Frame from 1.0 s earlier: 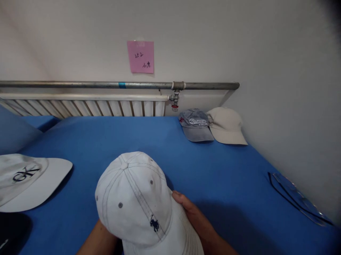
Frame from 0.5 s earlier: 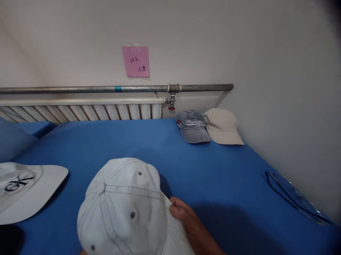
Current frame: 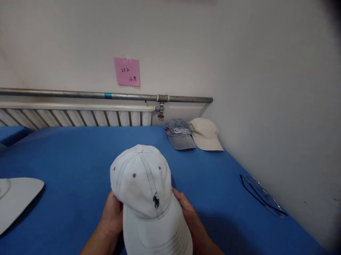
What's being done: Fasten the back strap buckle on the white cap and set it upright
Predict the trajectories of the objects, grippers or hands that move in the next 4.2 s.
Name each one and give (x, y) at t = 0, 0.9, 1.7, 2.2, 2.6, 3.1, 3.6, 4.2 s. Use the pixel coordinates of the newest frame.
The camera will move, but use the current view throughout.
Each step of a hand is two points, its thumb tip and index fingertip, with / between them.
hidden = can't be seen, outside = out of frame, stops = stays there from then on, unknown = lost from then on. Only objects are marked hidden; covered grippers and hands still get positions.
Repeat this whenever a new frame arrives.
white cap with navy polo logo: (149, 198) (134, 178) (131, 183) (132, 185) (119, 175) (138, 153) stops
left hand: (133, 180)/(139, 171) (115, 173)/(118, 162) (118, 174)/(122, 164) (115, 173)/(119, 165) (104, 170)/(106, 159) (124, 172)/(127, 168) (131, 176)/(129, 173) (135, 175)/(131, 175)
right hand: (170, 191)/(164, 190) (154, 168)/(155, 171) (150, 169)/(147, 161) (148, 168)/(148, 164) (143, 177)/(142, 172) (152, 162)/(154, 161) (151, 167)/(150, 161) (152, 164)/(151, 160)

